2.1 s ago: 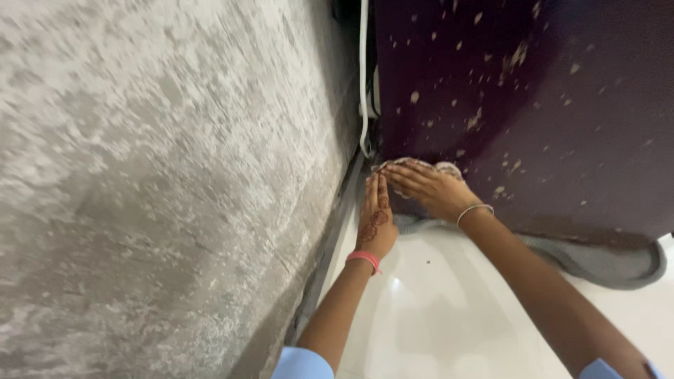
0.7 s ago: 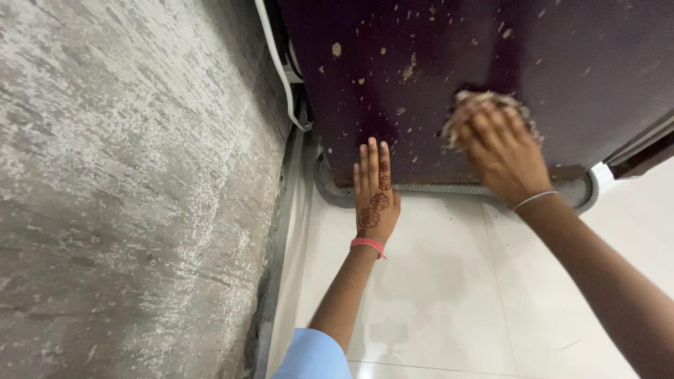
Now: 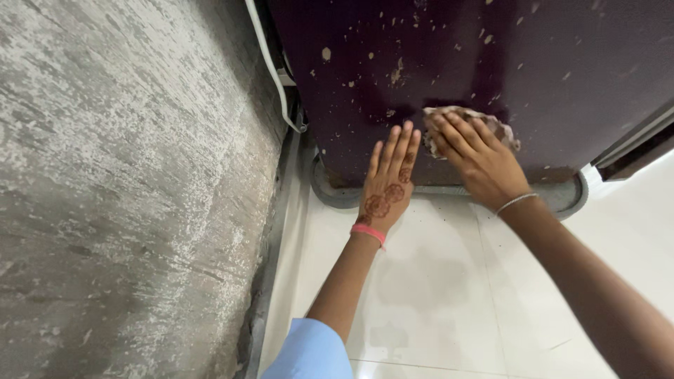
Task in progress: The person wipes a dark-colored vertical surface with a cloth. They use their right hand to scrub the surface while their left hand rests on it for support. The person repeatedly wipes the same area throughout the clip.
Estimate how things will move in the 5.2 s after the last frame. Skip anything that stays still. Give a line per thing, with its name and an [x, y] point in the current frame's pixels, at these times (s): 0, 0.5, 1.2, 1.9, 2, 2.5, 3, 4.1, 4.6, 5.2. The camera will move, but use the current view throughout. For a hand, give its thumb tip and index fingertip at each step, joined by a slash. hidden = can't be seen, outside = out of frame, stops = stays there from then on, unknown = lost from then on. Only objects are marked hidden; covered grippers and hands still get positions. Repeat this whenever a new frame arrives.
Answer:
brown and white striped cloth: [469, 132] [609, 56] [632, 53] [557, 59] [553, 91] [579, 44] outside hidden outside hidden
left hand: [395, 171]/[414, 133] [417, 162]/[449, 119] [460, 139]/[485, 77] [450, 138]/[484, 80] [438, 131]/[485, 80] [428, 132]/[484, 83] [455, 135]/[504, 78] unknown
right hand: [463, 161]/[432, 131] [595, 84]/[611, 46] [588, 88]/[658, 45] [505, 95]/[561, 34] [505, 121]/[545, 68] [518, 89]/[575, 15] [623, 33]/outside unknown

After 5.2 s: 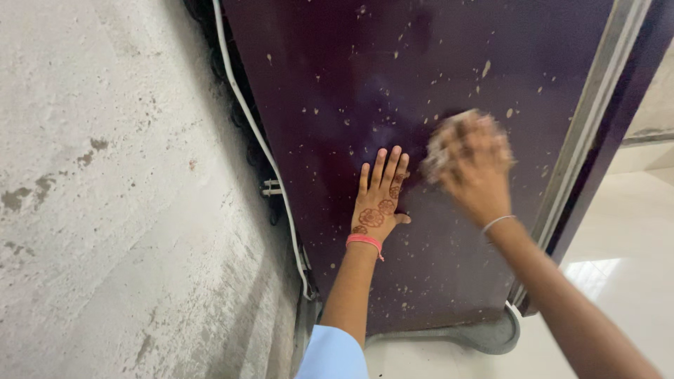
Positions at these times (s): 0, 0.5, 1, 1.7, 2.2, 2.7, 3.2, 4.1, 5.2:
brown and white striped cloth: [465, 145] [452, 121] [535, 90] [409, 113] [343, 132] [315, 151] [312, 154] [363, 178] [526, 174]
left hand: [410, 221]/[405, 155] [414, 218]/[407, 149] [408, 212]/[402, 146] [347, 217]/[336, 180] [362, 241]/[313, 189] [357, 239]/[313, 189] [355, 237]/[312, 188] [354, 235]/[314, 187] [435, 238]/[442, 175]
right hand: [440, 168]/[457, 123] [419, 149]/[428, 105] [496, 101]/[547, 64] [378, 144]/[379, 97] [325, 171]/[303, 133] [304, 192]/[270, 155] [301, 187]/[273, 156] [345, 202]/[335, 169] [498, 184]/[524, 148]

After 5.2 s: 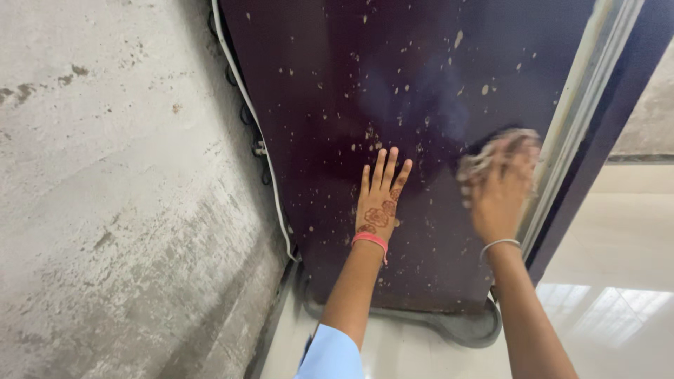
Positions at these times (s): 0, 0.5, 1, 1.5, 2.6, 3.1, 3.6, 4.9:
brown and white striped cloth: [499, 166] [440, 183] [454, 191] [458, 185] [447, 181] [381, 187] [348, 201] [309, 252]
left hand: [402, 220]/[410, 156] [379, 198]/[413, 156] [374, 205]/[409, 162] [375, 207]/[405, 163] [322, 227]/[326, 182] [317, 230]/[325, 185] [310, 240]/[307, 200] [313, 304]/[300, 273]
right hand: [472, 174]/[499, 139] [421, 199]/[428, 164] [430, 206]/[449, 174] [427, 192]/[458, 162] [424, 184]/[453, 158] [363, 200]/[371, 168] [335, 224]/[324, 194] [303, 273]/[285, 253]

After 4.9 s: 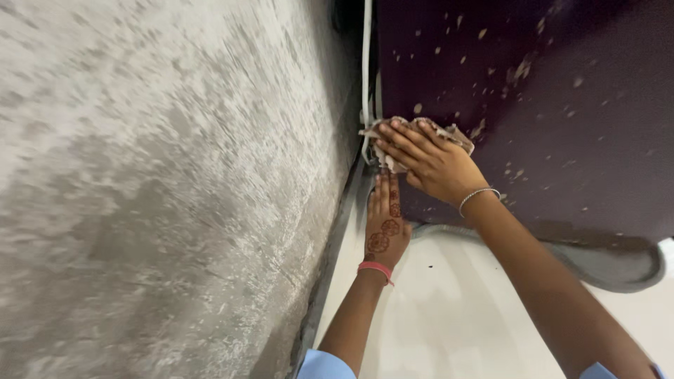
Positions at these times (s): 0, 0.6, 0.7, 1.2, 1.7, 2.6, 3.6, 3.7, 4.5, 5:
brown and white striped cloth: [415, 143] [429, 201] [441, 186] [595, 71] outside outside [620, 174] [632, 183] outside outside
left hand: [402, 220]/[392, 175] [410, 251]/[403, 208] [418, 241]/[414, 196] [519, 157]/[555, 84] [533, 156]/[591, 76] [548, 157]/[606, 87] [490, 215]/[542, 207] [491, 210]/[553, 202] [499, 211]/[569, 193] [491, 223]/[553, 208]
right hand: [400, 175]/[376, 140] [429, 220]/[401, 201] [422, 223]/[402, 185] [549, 123]/[542, 66] [639, 141]/outside outside [600, 187]/[605, 161] [651, 184]/[647, 185] outside outside

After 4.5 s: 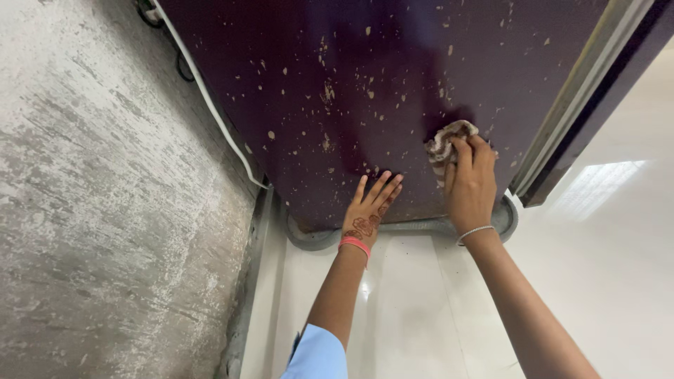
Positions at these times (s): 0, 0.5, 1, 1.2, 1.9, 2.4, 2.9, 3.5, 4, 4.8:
brown and white striped cloth: [455, 146] [484, 181] [476, 194] [432, 207] [351, 204] [349, 217] [449, 216] [493, 207] outside outside
left hand: [360, 208]/[402, 182] [362, 218]/[399, 195] [349, 229]/[387, 208] [346, 231]/[386, 209] [316, 258]/[299, 226] [326, 270]/[307, 236] [374, 259]/[395, 232] [430, 219]/[455, 191] outside outside
right hand: [451, 164]/[456, 143] [487, 185]/[501, 169] [478, 196]/[498, 182] [437, 206]/[452, 190] [341, 212]/[341, 200] [350, 241]/[321, 229] [447, 242]/[416, 225] [506, 218]/[488, 198] outside unknown

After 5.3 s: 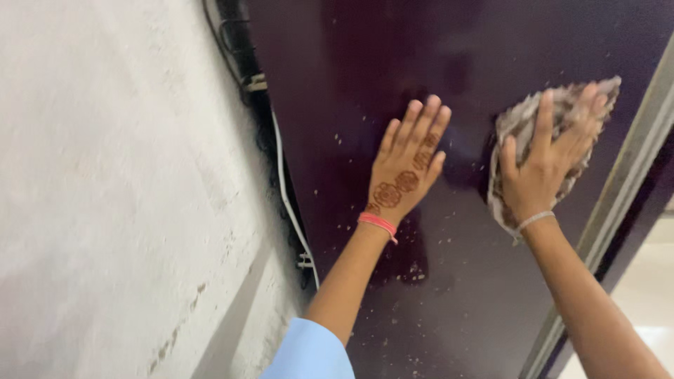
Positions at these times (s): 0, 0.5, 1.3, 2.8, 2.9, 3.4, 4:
brown and white striped cloth: [546, 151] [611, 131] outside outside outside outside outside
left hand: [440, 151]/[441, 110] [452, 159]/[455, 117] [463, 4]/outside outside outside outside outside
right hand: [506, 137]/[539, 96] [588, 110]/[619, 71] outside outside outside outside outside

